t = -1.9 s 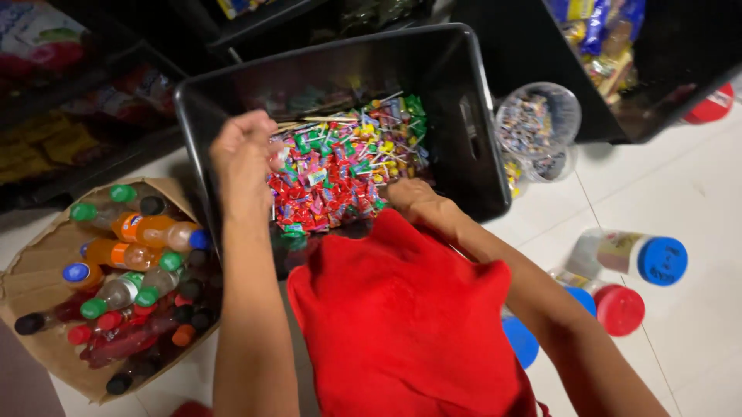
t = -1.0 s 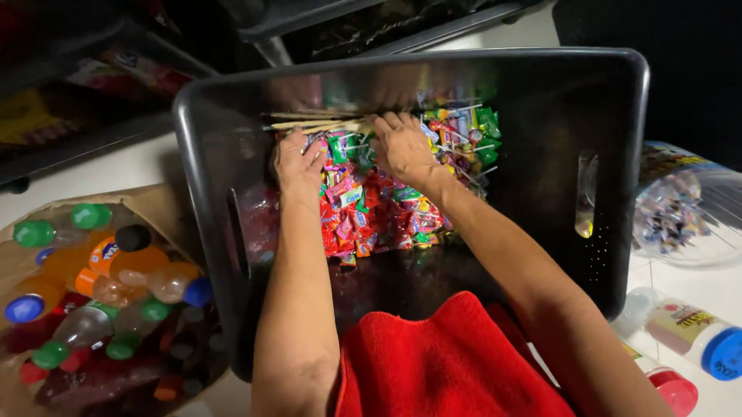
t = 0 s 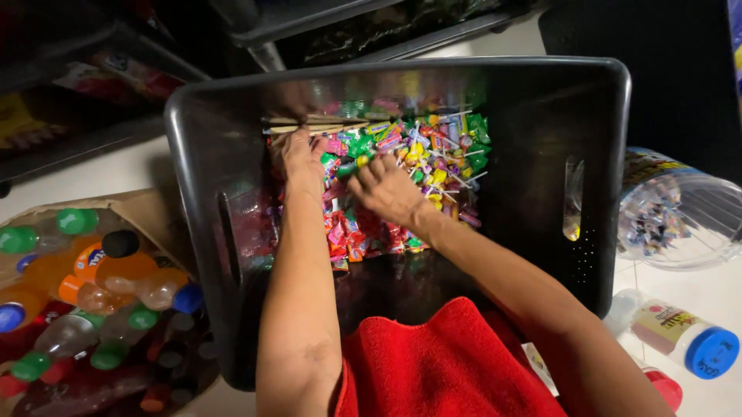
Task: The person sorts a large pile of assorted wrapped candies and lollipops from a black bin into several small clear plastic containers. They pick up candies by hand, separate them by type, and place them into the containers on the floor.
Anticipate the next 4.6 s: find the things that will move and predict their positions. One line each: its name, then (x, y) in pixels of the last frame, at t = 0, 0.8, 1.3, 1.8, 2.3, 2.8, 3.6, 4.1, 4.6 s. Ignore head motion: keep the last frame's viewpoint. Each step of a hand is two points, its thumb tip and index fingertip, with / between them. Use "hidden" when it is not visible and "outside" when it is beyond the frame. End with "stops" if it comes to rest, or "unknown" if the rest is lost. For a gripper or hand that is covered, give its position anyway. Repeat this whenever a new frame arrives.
bunch of long wrapped candy sticks: (304, 126) (317, 100) hidden hidden hidden hidden hidden hidden hidden
small bunch of long wrapped candy sticks: (362, 123) (445, 157) (534, 158) (564, 173) (605, 178) (723, 317) outside outside outside
left hand: (305, 127)/(300, 123) (312, 89)/(301, 74) (369, 83)/(360, 48) (502, 162)/(512, 122) (538, 186)/(547, 144) (649, 267)/(657, 240) outside outside outside
right hand: (367, 191)/(358, 178) (433, 162)/(441, 154) (538, 151)/(523, 150) (559, 173)/(564, 151) (618, 176)/(583, 180) (683, 416)/(688, 351) outside outside outside

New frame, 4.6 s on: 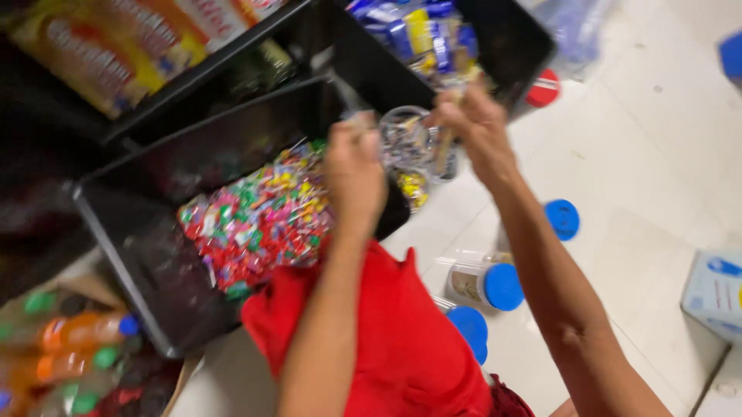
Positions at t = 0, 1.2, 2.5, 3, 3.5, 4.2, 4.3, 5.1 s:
bunch of long wrapped candy sticks: (359, 127) (382, 140) (381, 154) (381, 153) (387, 147) (386, 143) (386, 143) (399, 141)
small bunch of long wrapped candy sticks: (446, 125) (456, 130) (471, 152) hidden hidden hidden hidden hidden
left hand: (371, 133)/(367, 125) (394, 146)/(384, 139) (387, 154)/(364, 118) (385, 148)/(370, 126) (392, 146)/(382, 124) (387, 138)/(377, 109) (384, 139)/(375, 110) (394, 138)/(394, 122)
right hand: (445, 106)/(443, 99) (458, 125)/(462, 111) (471, 118)/(463, 120) (446, 144)/(442, 134) (442, 149)/(441, 124) (442, 140)/(452, 94) (446, 136)/(446, 107) (432, 148)/(430, 119)

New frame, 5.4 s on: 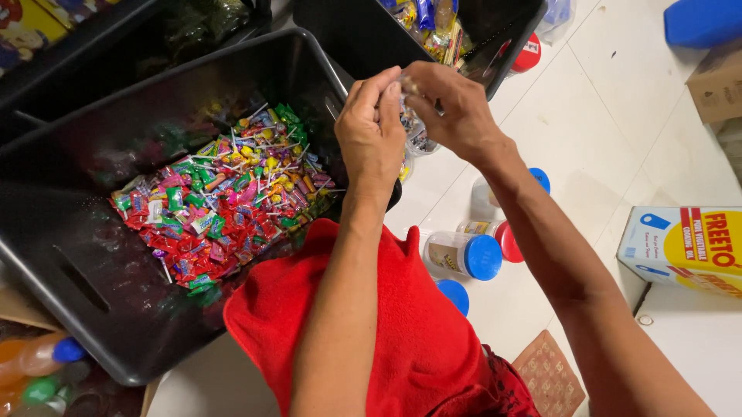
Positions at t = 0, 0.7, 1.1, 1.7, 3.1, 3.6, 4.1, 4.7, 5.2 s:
clear jar of candy sticks: (410, 114) (410, 114) (415, 96) (496, 105) (463, 155) stops
clear plastic jar with label: (451, 255) (451, 255) (451, 255) (451, 255) (451, 255) (451, 255) (444, 232) (466, 232) (504, 217)
plain blue jar lid: (483, 257) (483, 257) (483, 257) (483, 257) (483, 257) (483, 257) (473, 229) (542, 235) (496, 286)
left hand: (394, 82)/(397, 68) (385, 81)/(382, 73) (386, 84)/(380, 74) (397, 93)/(389, 81) (470, 136)/(471, 122) unknown
right hand: (408, 103)/(406, 76) (428, 102)/(421, 94) (421, 96)/(432, 71) (519, 109)/(516, 95) (493, 157)/(493, 159) (479, 263)/(484, 220) (474, 252)/(478, 206) (543, 267)/(562, 207) (491, 293)/(502, 264)

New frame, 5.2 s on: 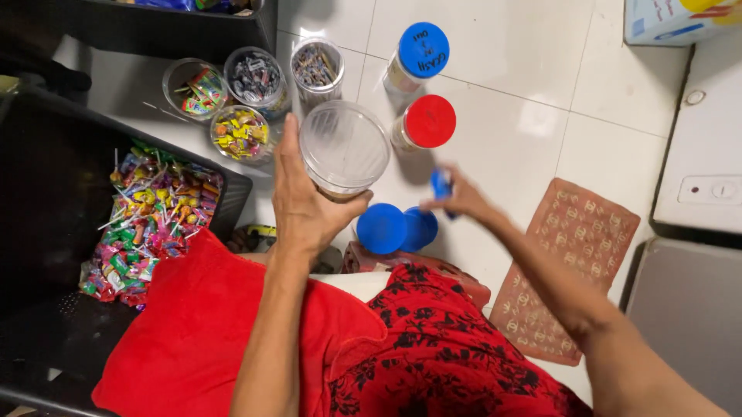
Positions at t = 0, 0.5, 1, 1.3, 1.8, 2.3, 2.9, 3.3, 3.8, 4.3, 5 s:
clear plastic jar with label: (343, 151) (363, 173) (376, 186) (343, 160) (307, 168) (312, 176) stops
plain blue jar lid: (443, 192) (413, 219) (384, 248) stops
left hand: (366, 197)/(287, 116) (378, 208)/(315, 131) (371, 229)/(329, 152) (315, 213)/(240, 160) (52, 326)/(43, 342) outside (56, 306)/(77, 301) (134, 273)/(131, 274) (145, 270)/(131, 264) (147, 271)/(137, 262) (140, 271)/(139, 268)
right hand: (424, 211)/(437, 167) (408, 238)/(421, 193) (399, 176)/(392, 141) (370, 149)/(362, 131) (319, 157)/(322, 141) (310, 177)/(313, 155) (89, 258)/(75, 257) (184, 241)/(170, 238) (153, 240)/(145, 239) (105, 255)/(106, 253) (204, 249)/(180, 252)

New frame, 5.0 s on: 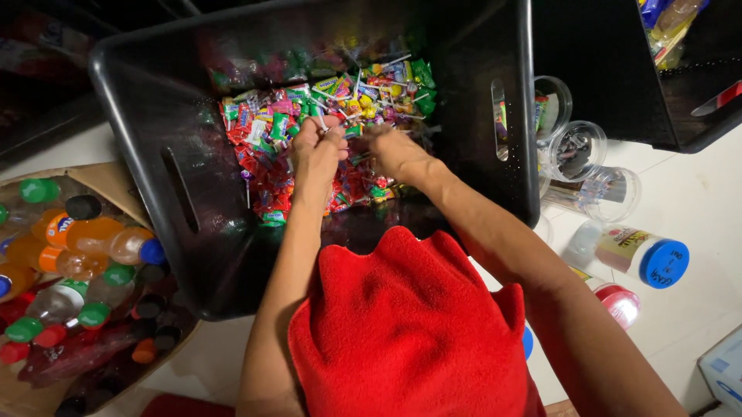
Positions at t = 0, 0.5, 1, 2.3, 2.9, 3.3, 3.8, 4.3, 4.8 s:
yellow lollipop: (323, 125) (335, 137) hidden (618, 228) (616, 231) (623, 226) (641, 242) (572, 229) hidden
green lollipop: hidden (404, 135) (588, 238) hidden hidden hidden hidden hidden hidden
left hand: (338, 127)/(337, 123) (339, 117)/(342, 109) (644, 199)/(650, 171) (640, 217)/(643, 201) (630, 223)/(637, 206) (629, 222)/(642, 205) (624, 241)/(638, 234) (619, 234)/(631, 215) (625, 239)/(634, 221)
right hand: (379, 164)/(359, 142) (403, 118)/(402, 108) (636, 211)/(644, 204) (497, 218)/(487, 193) (496, 214)/(497, 189) (580, 233)/(578, 215) (667, 246)/(670, 233) (588, 241)/(587, 232) (492, 209)/(486, 193)

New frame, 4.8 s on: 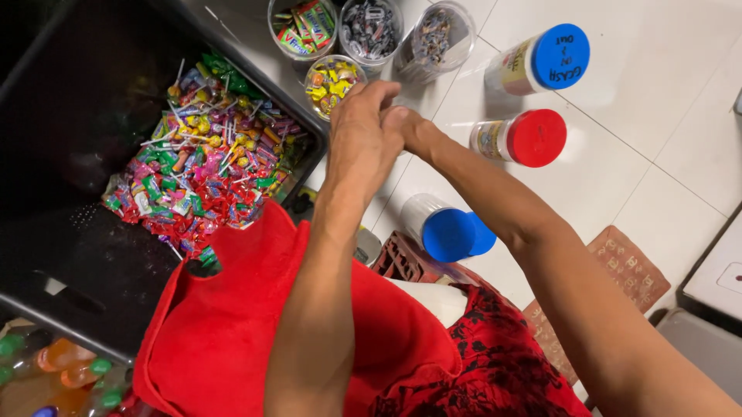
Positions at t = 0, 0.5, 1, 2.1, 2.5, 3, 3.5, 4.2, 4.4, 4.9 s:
left hand: (399, 112)/(396, 87) (407, 105)/(398, 78) (408, 103)/(398, 76) (424, 109)/(415, 80) (427, 111)/(420, 82) (427, 113)/(417, 84) (430, 111)/(420, 81) (421, 105)/(411, 73) (405, 106)/(396, 69) (22, 210)/(10, 190)
right hand: (374, 137)/(359, 127) (371, 128)/(353, 112) (376, 129)/(358, 118) (369, 129)/(354, 108) (371, 129)/(357, 108) (368, 123)/(357, 110) (369, 125)/(356, 110) (392, 139)/(375, 118) (410, 136)/(402, 125) (245, 185)/(247, 179)

